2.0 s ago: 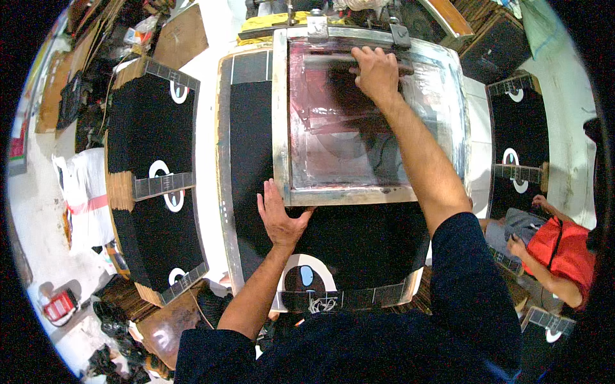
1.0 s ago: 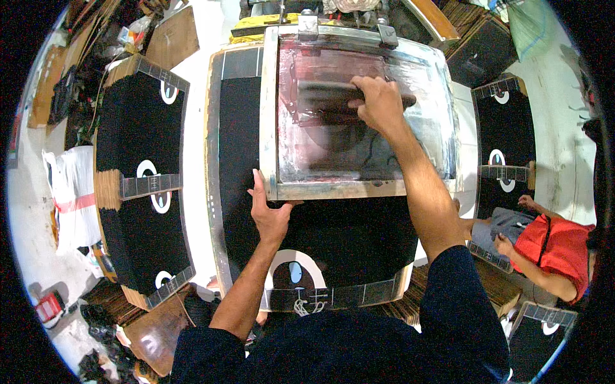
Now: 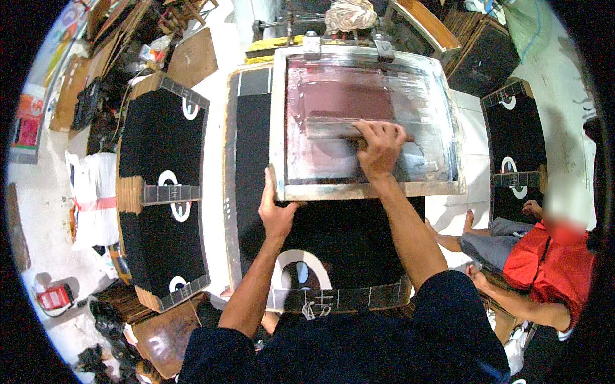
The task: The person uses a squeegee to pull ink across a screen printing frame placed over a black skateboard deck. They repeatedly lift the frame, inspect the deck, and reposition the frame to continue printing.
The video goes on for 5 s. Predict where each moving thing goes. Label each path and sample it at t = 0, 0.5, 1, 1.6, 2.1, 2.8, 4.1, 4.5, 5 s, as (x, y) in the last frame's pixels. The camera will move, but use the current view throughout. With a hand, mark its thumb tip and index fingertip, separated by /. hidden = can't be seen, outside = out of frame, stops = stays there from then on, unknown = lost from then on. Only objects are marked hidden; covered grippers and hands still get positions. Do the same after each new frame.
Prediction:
squeegee: (360, 132) (390, 10) outside outside outside outside hidden hidden hidden
hinged screen printing frame: (366, 125) (383, 66) outside outside outside (389, 14) (388, 2) (390, 13) (392, 15)
board with black eye-print fabric: hidden hidden hidden (265, 225) (236, 204) (243, 229) (327, 178) (326, 196) (326, 192)
left hand: (303, 201)/(267, 170) (251, 129)/(199, 102) (254, 282)/(256, 285) (258, 297)/(254, 293) (219, 271)/(216, 268) (311, 337)/(307, 335) (224, 259)/(234, 266) (242, 266)/(230, 267) (247, 265)/(225, 259)
right hand: (365, 138)/(357, 123) (412, 34)/(408, 8) outside outside outside outside outside outside unknown

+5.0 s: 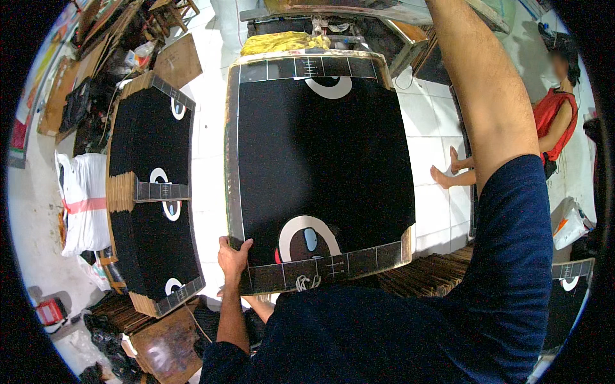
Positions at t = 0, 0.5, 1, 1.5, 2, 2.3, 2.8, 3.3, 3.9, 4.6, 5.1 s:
squeegee: hidden hidden (369, 14) (345, 83) (338, 80) (338, 71) (341, 104) (341, 87) (333, 56) (358, 112) hidden
hinged screen printing frame: (375, 9) (377, 27) (378, 51) (351, 97) (350, 99) (349, 98) (350, 101) (351, 101) (347, 100) (347, 106) hidden
left hand: (251, 241)/(228, 240) (250, 240)/(224, 239) (263, 173)/(242, 159) (293, 167)/(264, 165) (310, 179)/(272, 155) (309, 180)/(273, 154) (307, 179)/(273, 154) (304, 171)/(270, 150) (301, 175)/(268, 153) (305, 165)/(260, 143) (233, 134)/(197, 120)

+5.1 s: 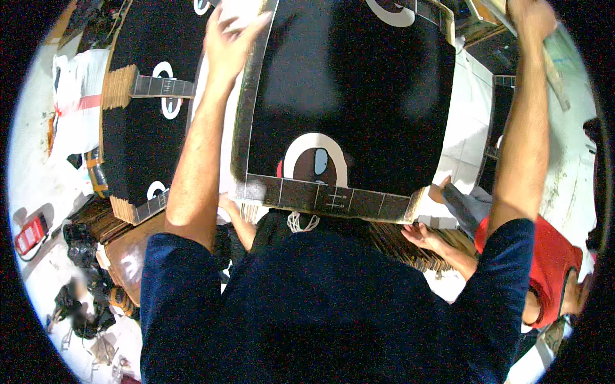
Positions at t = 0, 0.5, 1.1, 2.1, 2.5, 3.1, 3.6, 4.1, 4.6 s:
board with black eye-print fabric: hidden hidden (242, 141) (290, 89) (288, 81) (363, 87) (340, 104) (340, 95) (343, 91)
left hand: (262, 25)/(222, 6) (214, 190)/(218, 192) (223, 195)/(220, 201) (393, 218)/(400, 208) (201, 154)/(180, 163) (232, 138)/(238, 151) (249, 170)/(226, 167) (248, 162)/(220, 159) (251, 155)/(225, 153)

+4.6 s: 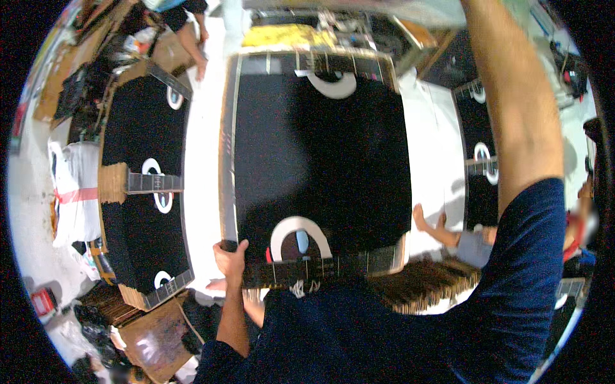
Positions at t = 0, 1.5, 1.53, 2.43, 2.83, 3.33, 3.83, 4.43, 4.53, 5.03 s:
squeegee: hidden (345, 92) (345, 92) (338, 64) (343, 94) (342, 79) (344, 103) (344, 84) (340, 63) (346, 107)
left hand: (245, 242)/(221, 243) (305, 177)/(269, 151) (305, 175)/(269, 150) (304, 180)/(268, 153) (304, 179)/(269, 153) (306, 178)/(270, 151) (304, 171)/(268, 146) stops

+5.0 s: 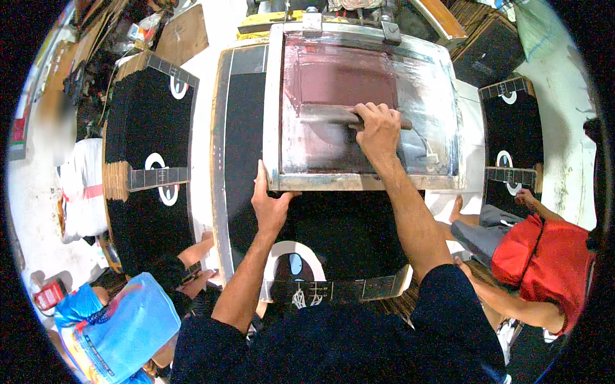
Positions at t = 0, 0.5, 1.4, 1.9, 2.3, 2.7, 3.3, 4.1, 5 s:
squeegee: (356, 116) (411, 36) outside hidden hidden hidden hidden hidden hidden
hinged screen printing frame: (363, 108) (353, 74) outside outside outside outside outside outside outside
board with black eye-print fabric: hidden hidden (260, 197) (267, 203) (257, 199) (213, 191) (246, 201) (275, 166) (324, 178)
left hand: (298, 190)/(259, 161) (272, 146)/(188, 106) (241, 247)/(243, 250) (258, 269)/(254, 265) (233, 278)/(234, 279) (184, 235)/(182, 235) (340, 327)/(345, 323) (197, 259)/(193, 257) (237, 260)/(224, 255)
right hand: (364, 122)/(357, 110) (436, 60)/(435, 30) outside unknown

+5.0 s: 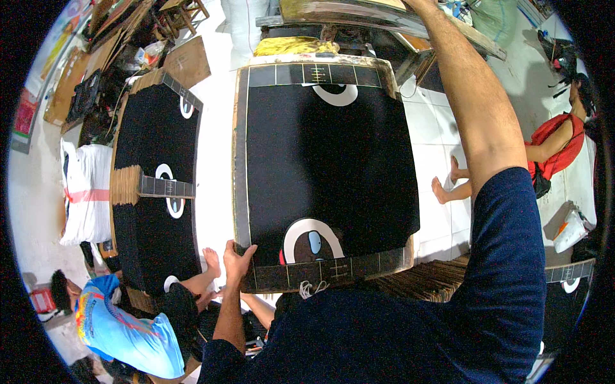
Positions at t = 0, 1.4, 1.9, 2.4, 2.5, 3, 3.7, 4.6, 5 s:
squeegee: hidden hidden outside (354, 105) (350, 93) (341, 69) (343, 80) (348, 92) (341, 65)
hinged screen printing frame: (384, 17) hidden (394, 36) (362, 103) (361, 103) (356, 104) stops
left hand: (255, 243)/(240, 243) (253, 240)/(228, 235) (269, 185)/(241, 170) (279, 157)/(282, 162) (297, 163)/(273, 159) (313, 179)/(280, 153) (312, 179)/(282, 152) (309, 173)/(276, 147) (309, 173)/(275, 147)
right hand: outside outside outside (361, 111)/(354, 97) (355, 101)/(349, 88) (340, 76)/(340, 65) (348, 88)/(344, 75) (348, 98)/(346, 85) (338, 74)/(337, 59)

